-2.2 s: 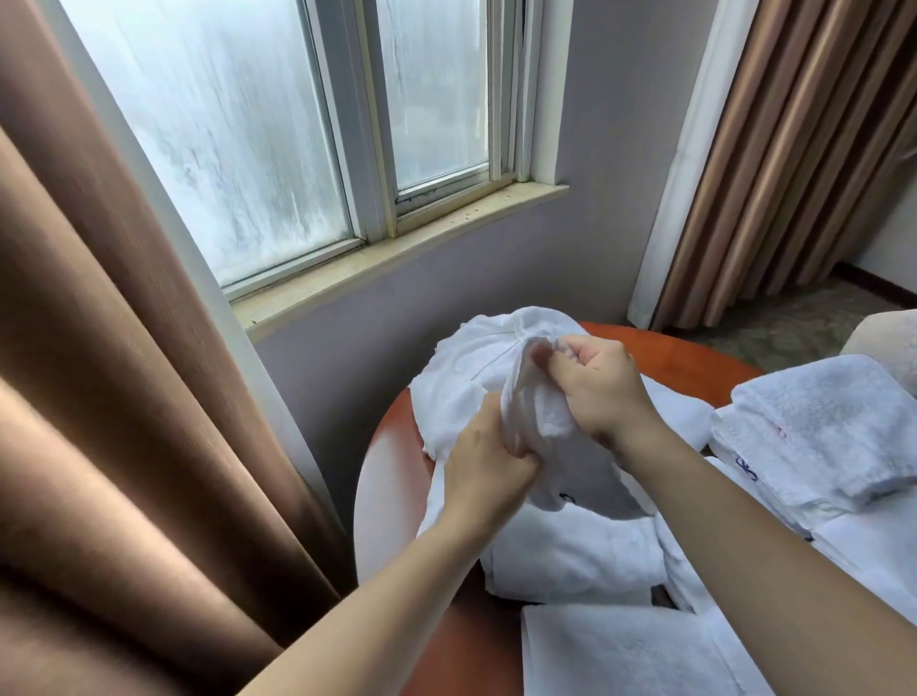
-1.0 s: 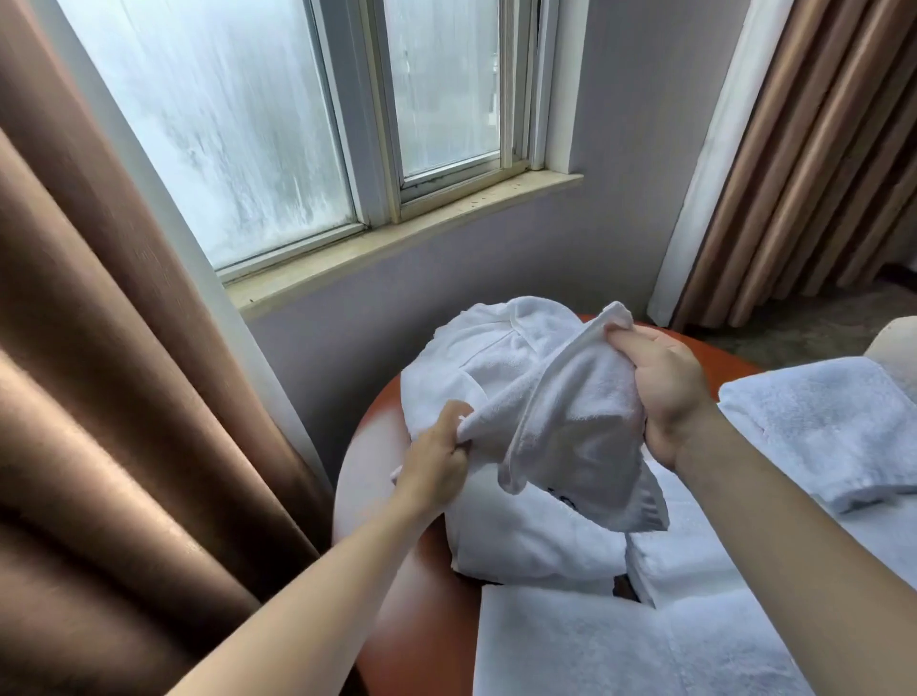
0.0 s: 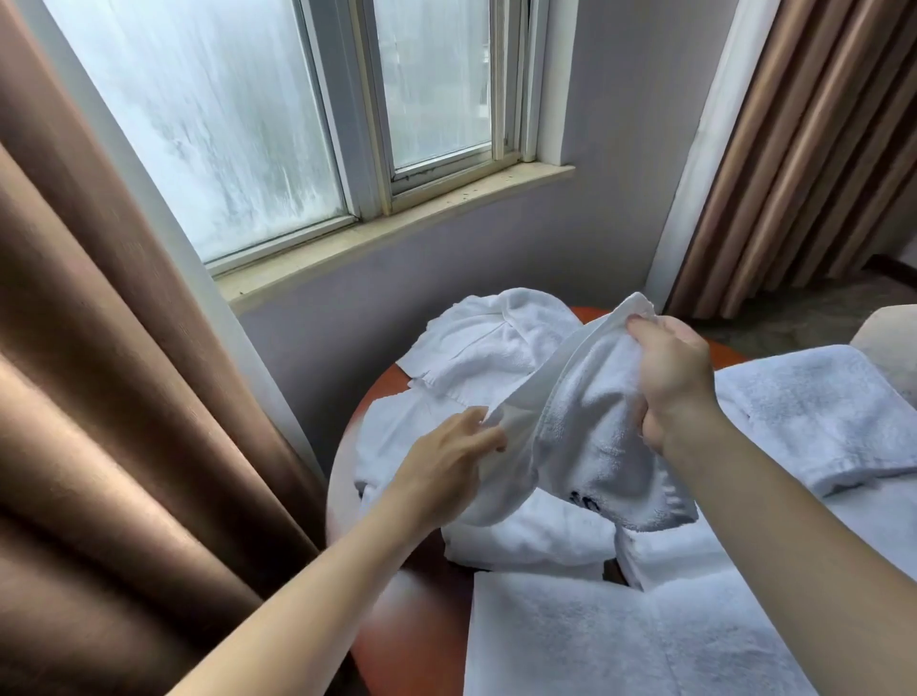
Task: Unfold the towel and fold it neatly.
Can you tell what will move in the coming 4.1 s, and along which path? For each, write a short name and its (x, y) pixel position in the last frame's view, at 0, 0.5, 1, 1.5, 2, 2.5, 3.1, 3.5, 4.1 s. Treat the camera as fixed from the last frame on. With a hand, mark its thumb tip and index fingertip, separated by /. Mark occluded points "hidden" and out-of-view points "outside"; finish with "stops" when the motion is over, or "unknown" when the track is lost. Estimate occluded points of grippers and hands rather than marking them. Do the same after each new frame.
white hand towel with blue logo: (545, 438) (542, 445) (536, 437) (511, 478) (517, 464) (535, 462) (520, 473) (516, 463) (516, 449)
left hand: (470, 444)/(501, 443) (462, 473)/(476, 466) (459, 416)/(451, 427) (492, 424)/(508, 428) (448, 439)/(450, 439) (433, 451)/(433, 429) (452, 446)/(437, 438) (435, 429)/(477, 390) (439, 387)/(433, 399)
right hand: (626, 311)/(626, 327) (632, 321)/(632, 339) (674, 372)/(678, 407) (515, 469)/(516, 438) (540, 410)/(527, 408) (562, 403)/(555, 408) (535, 397)/(535, 410) (534, 383)/(534, 396) (538, 369)/(537, 380)

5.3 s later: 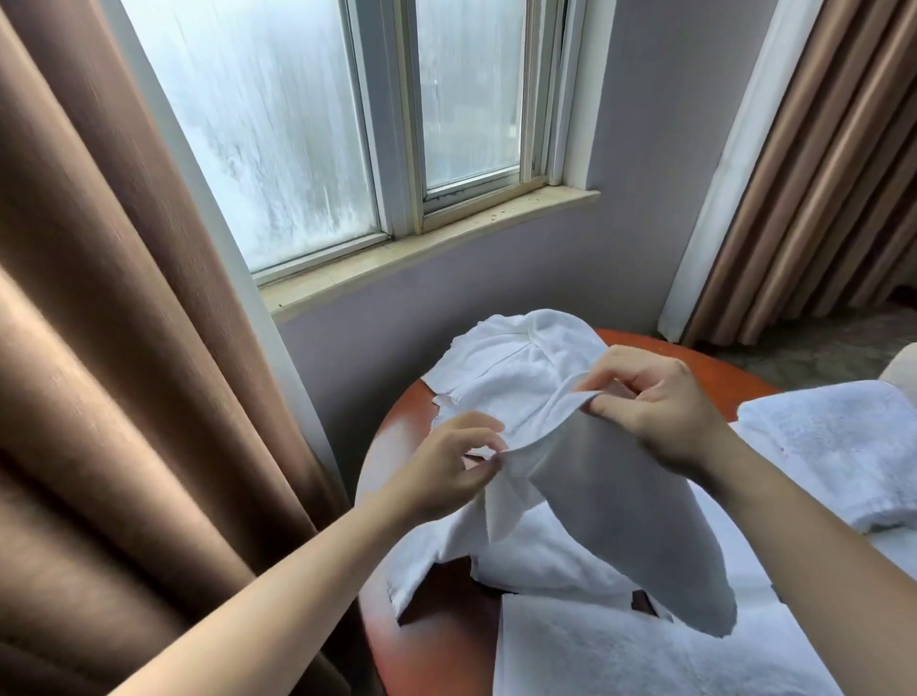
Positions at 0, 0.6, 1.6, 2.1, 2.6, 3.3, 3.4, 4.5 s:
white hand towel with blue logo: (566, 488) (571, 510) (582, 507) (587, 493) (592, 500) (587, 480) (586, 495) (523, 535)
left hand: (506, 459)/(509, 465) (552, 449)/(551, 434) (534, 463)/(566, 412) (546, 424)/(562, 413) (553, 476)/(544, 470) (427, 480)/(441, 451) (429, 493)/(454, 452) (429, 488)/(463, 478)
right hand: (574, 398)/(573, 401) (573, 428)/(558, 431) (586, 395)/(586, 402) (590, 401)/(590, 407) (591, 395)/(588, 403) (653, 400)/(647, 400) (669, 410)/(667, 414) (520, 455)/(532, 473)

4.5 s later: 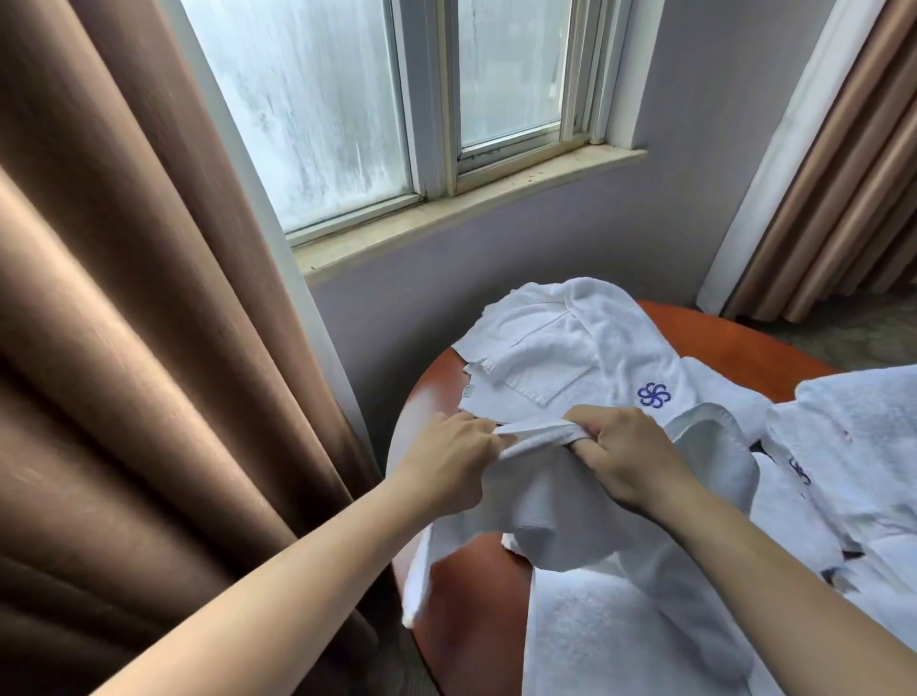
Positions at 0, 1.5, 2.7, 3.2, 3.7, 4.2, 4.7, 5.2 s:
white hand towel with blue logo: (566, 509) (597, 503) (581, 537) (568, 507) (546, 510) (540, 506) (542, 507) (530, 516)
left hand: (467, 458)/(502, 449) (472, 482)/(480, 468) (496, 447)/(475, 432) (498, 403)/(512, 393) (492, 419)/(496, 356) (493, 383)/(503, 398) (492, 370)/(502, 396) (399, 369)/(410, 383)
right hand: (568, 428)/(578, 447) (619, 412)/(614, 430) (573, 446)/(561, 447) (564, 423)/(557, 408) (492, 407)/(484, 404) (511, 396)/(511, 405) (506, 408)/(517, 416) (575, 469)/(586, 466)

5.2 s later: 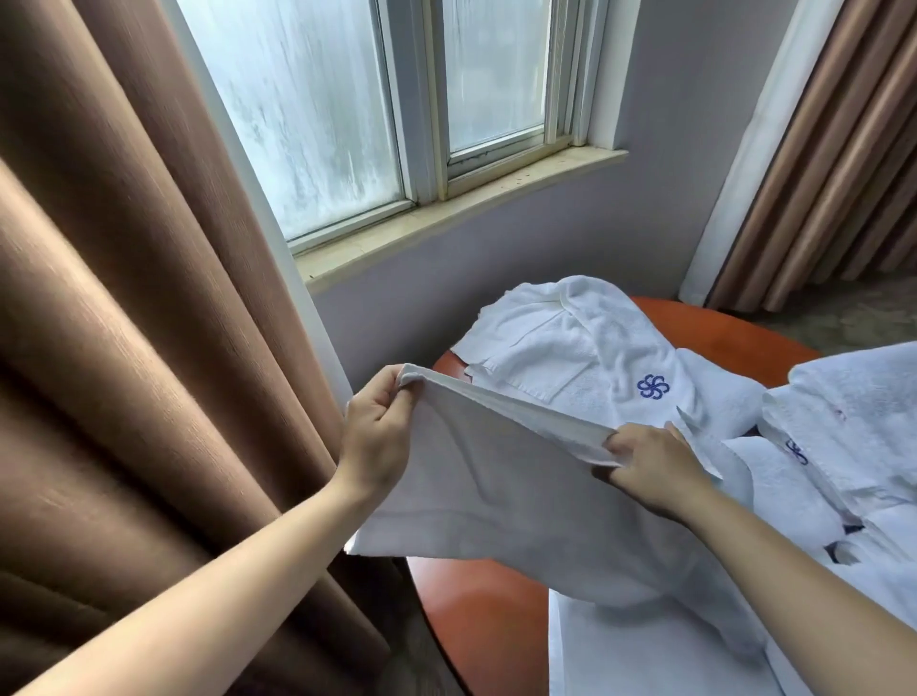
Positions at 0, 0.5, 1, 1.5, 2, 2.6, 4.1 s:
white hand towel with blue logo: (552, 509) (520, 488) (532, 504) (560, 513) (534, 501) (514, 533) (522, 515)
left hand: (417, 372)/(430, 385) (329, 358)/(343, 361) (503, 418)/(496, 361) (552, 444)/(521, 427) (481, 432)/(453, 409) (550, 496)/(545, 431) (511, 455)/(511, 429)
right hand: (589, 462)/(599, 458) (627, 470)/(611, 471) (569, 437)/(573, 448) (550, 452)/(561, 454) (601, 480)/(620, 476) (551, 469)/(595, 468) (613, 452)/(618, 418)

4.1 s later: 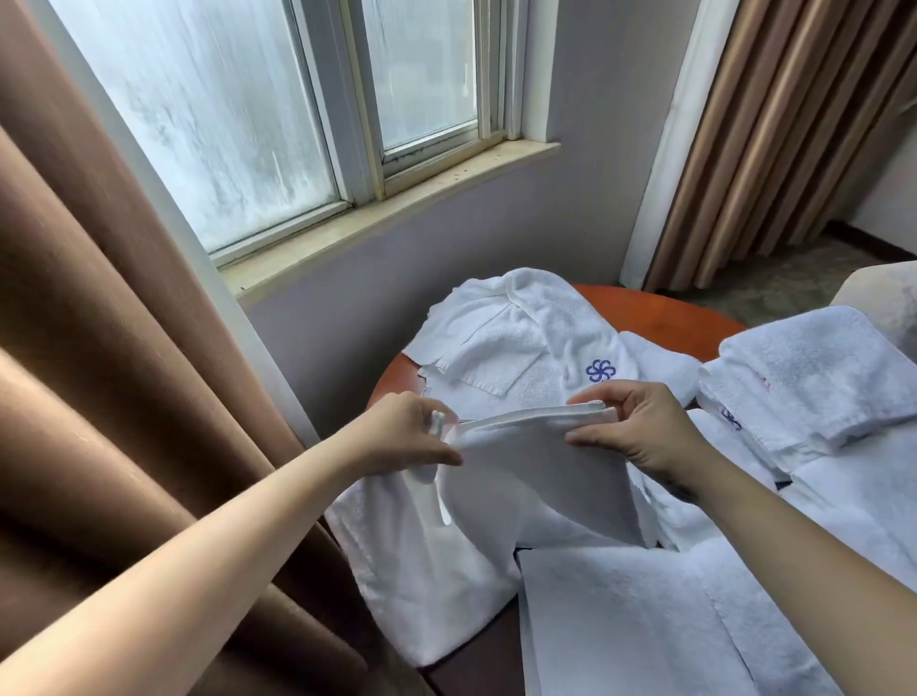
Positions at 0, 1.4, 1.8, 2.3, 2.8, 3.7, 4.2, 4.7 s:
white hand towel with blue logo: (480, 517) (491, 528) (495, 497) (481, 404) (439, 444) (444, 460) (504, 457) (543, 526)
left hand: (465, 456)/(464, 430) (528, 402)/(502, 410) (442, 383)/(425, 383) (360, 281)/(353, 283) (451, 292)/(439, 309) (375, 327)/(379, 319) (369, 346)/(369, 322) (449, 441)/(450, 422)
right hand: (563, 443)/(565, 409) (530, 417)/(529, 388) (598, 359)/(606, 337) (628, 252)/(634, 244) (452, 294)/(462, 295) (502, 438)/(509, 441) (547, 451)/(555, 416) (636, 482)/(649, 453)

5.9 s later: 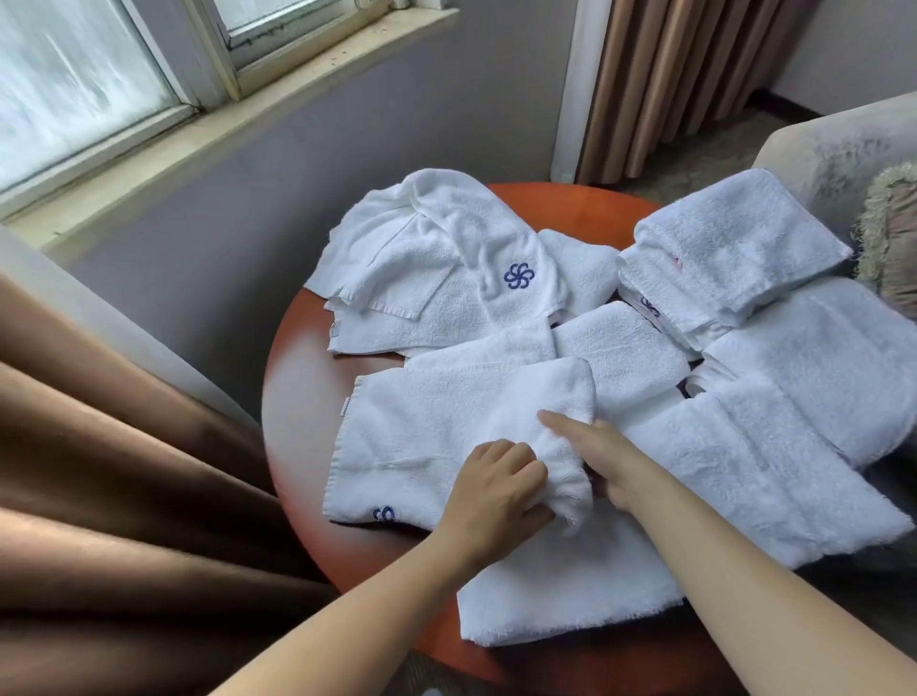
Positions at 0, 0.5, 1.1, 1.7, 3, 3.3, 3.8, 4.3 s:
white hand towel with blue logo: (466, 442) (539, 431) (485, 438) (434, 452) (446, 464) (455, 486) (445, 497) (427, 480)
left hand: (546, 494)/(527, 484) (555, 484)/(546, 446) (467, 467)/(459, 431) (380, 437)/(400, 455) (420, 470)/(399, 469) (393, 420)/(375, 384) (437, 481)/(444, 398) (400, 448)/(392, 397)
right hand: (533, 424)/(534, 434) (643, 409)/(636, 393) (525, 409)/(542, 399) (362, 467)/(384, 442) (452, 504)/(494, 467) (498, 501)/(486, 459) (481, 491)/(510, 432) (481, 415)/(519, 420)

